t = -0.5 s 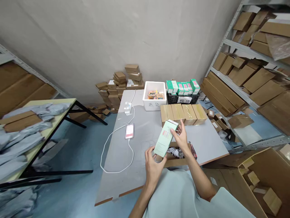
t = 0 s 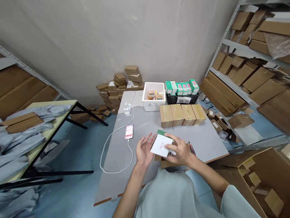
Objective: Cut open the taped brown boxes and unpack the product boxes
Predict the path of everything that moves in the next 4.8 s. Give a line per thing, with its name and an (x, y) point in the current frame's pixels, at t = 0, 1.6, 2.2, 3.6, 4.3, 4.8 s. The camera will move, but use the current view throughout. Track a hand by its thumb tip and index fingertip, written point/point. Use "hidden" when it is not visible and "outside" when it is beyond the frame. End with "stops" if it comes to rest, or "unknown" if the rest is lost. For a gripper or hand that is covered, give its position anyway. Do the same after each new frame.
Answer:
green and pink product box: (162, 144) (188, 146) (191, 120) (190, 85) stops
open brown box with crumpled paper: (172, 159) (172, 159) (172, 159) (172, 159) (173, 156) (130, 201)
left hand: (145, 137)/(151, 133) (169, 144)/(178, 149) (192, 126)/(186, 124) (179, 113)/(176, 113) (161, 158)/(157, 156) outside
right hand: (164, 153)/(163, 148) (190, 142)/(189, 143) (197, 126)/(193, 125) (192, 118)/(189, 119) unknown

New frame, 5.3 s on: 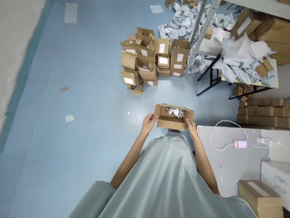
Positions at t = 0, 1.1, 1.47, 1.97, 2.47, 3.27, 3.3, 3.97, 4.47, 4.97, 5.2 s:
open brown box with crumpled paper: (174, 117) (113, 71) (118, 70) (124, 69) (126, 72) stops
left hand: (158, 115)/(158, 115) (89, 60)/(92, 63) (102, 60)/(103, 62) unknown
right hand: (186, 119)/(184, 118) (120, 67)/(120, 70) (121, 63)/(121, 66) (123, 58)/(124, 63) unknown

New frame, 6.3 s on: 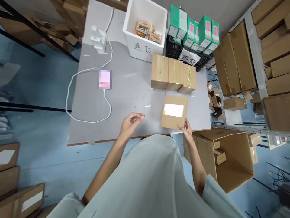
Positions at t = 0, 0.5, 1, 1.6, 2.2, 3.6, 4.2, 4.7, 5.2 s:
taped brown box: (174, 112) (148, 120) (147, 119) (109, 147) (143, 119) (159, 118) (159, 115) (158, 122) (156, 123)
left hand: (144, 117)/(140, 118) (134, 126)/(133, 120) (135, 127)/(132, 119) (102, 164)/(90, 162) (132, 126)/(128, 119) (143, 123)/(145, 123) (146, 125)/(143, 123) (140, 123)/(139, 123) (144, 132)/(141, 124)
right hand: (179, 126)/(184, 116) (164, 130)/(155, 117) (157, 128)/(155, 112) (130, 145)/(114, 135) (155, 129)/(152, 113) (170, 123)/(170, 120) (172, 122)/(170, 120) (171, 120)/(170, 123) (169, 131)/(169, 122)

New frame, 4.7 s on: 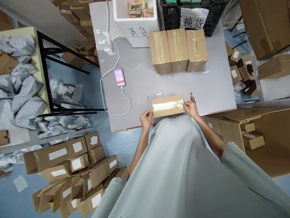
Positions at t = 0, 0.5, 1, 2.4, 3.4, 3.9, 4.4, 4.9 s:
taped brown box: (168, 107) (169, 108) (167, 104) (167, 105) (173, 106) (169, 104) (166, 105) (177, 102)
left hand: (152, 110)/(152, 110) (159, 117)/(155, 111) (156, 113)/(156, 110) (153, 111)/(153, 111) unknown
right hand: (181, 102)/(181, 106) (183, 114)/(183, 106) (180, 109)/(180, 109) (181, 102)/(181, 104) (187, 100)/(188, 102) (178, 105)/(178, 102) (177, 104)/(175, 108) (191, 99)/(192, 94)

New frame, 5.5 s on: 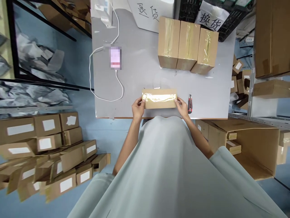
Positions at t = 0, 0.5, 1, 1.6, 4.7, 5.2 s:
taped brown box: (159, 99) (166, 99) (172, 97) (167, 101) stops
taped brown box: (207, 50) (207, 50) (207, 50) (207, 50) (228, 53) (227, 47)
taped brown box: (188, 45) (188, 45) (188, 45) (188, 45) (209, 49) (209, 45)
taped brown box: (169, 42) (169, 42) (169, 42) (169, 42) (190, 45) (190, 46)
left hand: (145, 99)/(144, 97) (146, 97)/(147, 100) (159, 99)/(156, 96) (152, 99)/(152, 99) (182, 66)/(177, 57) (158, 105)/(149, 92)
right hand: (175, 99)/(175, 97) (182, 99)/(180, 97) (176, 102)/(180, 94) (178, 104)/(176, 98) unknown

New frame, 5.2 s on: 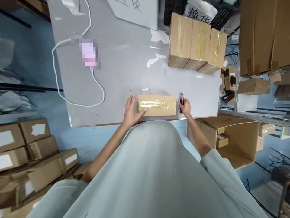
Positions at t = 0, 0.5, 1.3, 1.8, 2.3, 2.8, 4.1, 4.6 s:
taped brown box: (157, 105) (157, 105) (160, 107) (158, 106) (157, 105) (157, 105) (158, 105) (148, 106)
red and black utility knife: (182, 102) (163, 101) (140, 107) (134, 108) (163, 107) (177, 106) (181, 106) (177, 108)
left hand: (148, 109)/(136, 95) (146, 112)/(143, 94) (148, 113)/(146, 95) (147, 112)/(145, 95) (147, 111)/(143, 94) (153, 102)/(140, 93) (153, 103)/(140, 92) (135, 102)/(127, 95)
right hand: (180, 104)/(182, 100) (167, 106)/(167, 102) (149, 110)/(152, 107) (150, 106)/(151, 107) (173, 107)/(172, 106) (178, 107)/(177, 107) (180, 107)/(178, 107) (175, 102)/(173, 105)

